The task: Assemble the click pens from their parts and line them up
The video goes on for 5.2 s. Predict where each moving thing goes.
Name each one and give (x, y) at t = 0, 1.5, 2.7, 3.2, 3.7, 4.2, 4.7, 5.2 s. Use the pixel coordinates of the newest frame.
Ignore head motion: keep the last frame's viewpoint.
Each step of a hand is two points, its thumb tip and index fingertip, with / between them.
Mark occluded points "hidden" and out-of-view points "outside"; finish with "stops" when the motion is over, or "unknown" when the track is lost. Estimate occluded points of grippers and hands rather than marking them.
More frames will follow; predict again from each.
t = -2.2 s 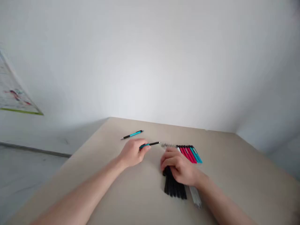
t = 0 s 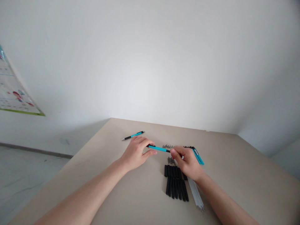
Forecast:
long black pen tube: (169, 151) (162, 153) (164, 151) (166, 151) (169, 157) (161, 190) (164, 188) (167, 186)
white ink refill: hidden hidden hidden (159, 151) (156, 143) (157, 143) (157, 143) (163, 155)
left hand: (156, 151)/(153, 147) (158, 154)/(161, 155) (157, 152)/(160, 152) (159, 153)/(160, 151) (153, 146)/(150, 153) (153, 145)/(154, 148) (153, 145)/(155, 148) (160, 156)/(161, 158)
right hand: (170, 149)/(175, 161) (166, 151)/(167, 157) (169, 151)/(167, 151) (170, 151)/(168, 151) (169, 158)/(167, 160) (160, 200)/(161, 197) (168, 192)/(166, 198) (165, 161)/(164, 154)

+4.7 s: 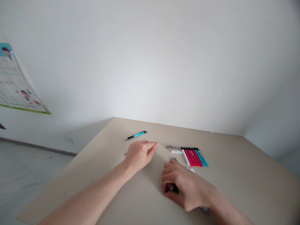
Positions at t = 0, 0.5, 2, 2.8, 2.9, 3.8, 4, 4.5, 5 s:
white ink refill: (160, 143) (166, 155) (164, 155) (165, 155) (165, 155) (170, 151) (185, 154) (208, 192) (204, 192)
left hand: (156, 145)/(157, 148) (162, 156)/(163, 158) (161, 155)/(161, 158) (160, 155)/(161, 158) (159, 155)/(161, 158) (159, 155)/(162, 154) (155, 153)/(158, 152) (154, 151)/(155, 154) (154, 151)/(154, 155)
right hand: (170, 193)/(169, 199) (168, 162)/(167, 155) (180, 158)/(174, 157) (178, 156)/(170, 156) (177, 156)/(169, 156) (176, 155)/(176, 162) (189, 161)/(193, 168) (207, 185)/(213, 193) (187, 153)/(195, 160)

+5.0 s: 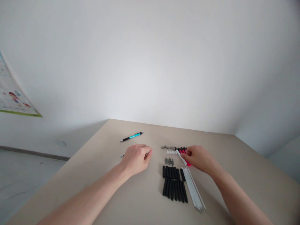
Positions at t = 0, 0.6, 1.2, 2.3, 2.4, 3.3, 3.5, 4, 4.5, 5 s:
teal pen barrel with black clip: hidden hidden (151, 157) (177, 137) (187, 133) (200, 155) (200, 156) hidden hidden hidden
left hand: (150, 152)/(150, 156) (150, 150)/(152, 154) (146, 143)/(150, 138) (162, 156)/(159, 157) stops
right hand: (183, 153)/(189, 160) (181, 154)/(186, 160) (153, 173)/(155, 168) (187, 137)/(184, 135) (197, 134)/(195, 132) (198, 146)/(195, 146) (197, 146)/(194, 146) (190, 145)/(191, 142) (180, 153)/(180, 142) (181, 152)/(181, 144)

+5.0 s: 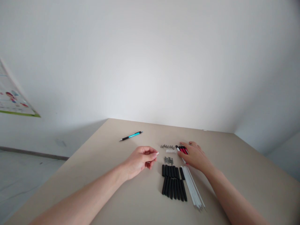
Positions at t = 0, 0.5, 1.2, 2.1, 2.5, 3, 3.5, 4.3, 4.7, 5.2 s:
small white click piece: (157, 153) (159, 155) (160, 153) (165, 150) (166, 150) hidden hidden hidden hidden hidden
short black rubber grip: hidden hidden hidden (141, 158) (147, 159) (155, 159) (158, 167) (160, 168) stops
teal and black click pen: (131, 136) (131, 136) (131, 136) (131, 136) (131, 136) (131, 136) (131, 136) (132, 136) (141, 135) (154, 144)
short black rubber grip: (125, 138) (125, 138) (125, 138) (125, 138) (125, 138) (125, 138) (125, 138) (133, 137) (136, 137) (148, 143)
left hand: (161, 156)/(158, 156) (161, 156)/(159, 160) (162, 155)/(161, 159) (146, 142)/(146, 143) (143, 150)/(140, 152) (157, 153)/(155, 159) (146, 145)/(147, 147) (125, 141)/(127, 139) (132, 139)/(138, 137) (145, 143)/(151, 142)
right hand: (180, 151)/(180, 143) (165, 155)/(163, 155) (163, 153)/(162, 156) (166, 148)/(165, 149) (168, 145)/(166, 146) (158, 163)/(157, 153) (157, 175)/(159, 165) (160, 176)/(159, 166) (160, 177)/(161, 167) (167, 148)/(164, 145)

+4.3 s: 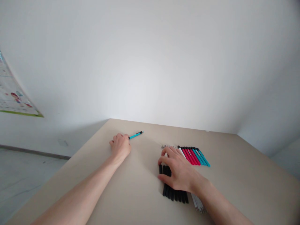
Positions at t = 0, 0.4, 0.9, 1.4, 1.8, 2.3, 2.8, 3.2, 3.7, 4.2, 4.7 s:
teal and black click pen: (133, 136) (142, 135) (155, 145) (150, 149) (152, 155) (154, 157) (153, 153) (155, 152) (157, 154) stops
short black rubber grip: (134, 138) (137, 138) (149, 144) (149, 135) (159, 153) (161, 155) (159, 153) (163, 152) stops
left hand: (126, 142)/(128, 139) (133, 139)/(139, 138) (146, 143)/(152, 143) (152, 142)/(151, 139) (157, 157)/(159, 154) (158, 158)/(161, 158) (156, 155)/(161, 156) (159, 154)/(158, 155) (157, 154)/(158, 159) (159, 153)/(159, 157) (157, 154)/(158, 156)
right hand: (160, 176)/(160, 167) (161, 178)/(161, 168) (168, 148)/(165, 145) (160, 163)/(152, 158) (166, 152)/(163, 152) (168, 151)/(166, 156) (164, 152)/(167, 159) (166, 147)/(171, 157) (168, 149)/(171, 157) (168, 147)/(176, 159) (167, 150)/(170, 160)

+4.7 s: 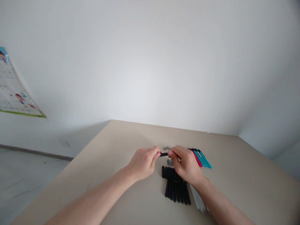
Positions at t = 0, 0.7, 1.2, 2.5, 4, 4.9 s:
teal and black click pen: (161, 154) (160, 157) (160, 159) (157, 158) (158, 158) (152, 156)
left hand: (158, 155)/(160, 157) (157, 157)/(159, 164) (159, 157)/(162, 159) (157, 160)/(164, 159) (163, 158)/(163, 165) (160, 161)/(159, 160)
right hand: (169, 152)/(172, 162) (167, 155)/(165, 158) (169, 155)/(165, 156) (169, 156)/(165, 153) (165, 156)/(164, 161) (170, 155)/(168, 152)

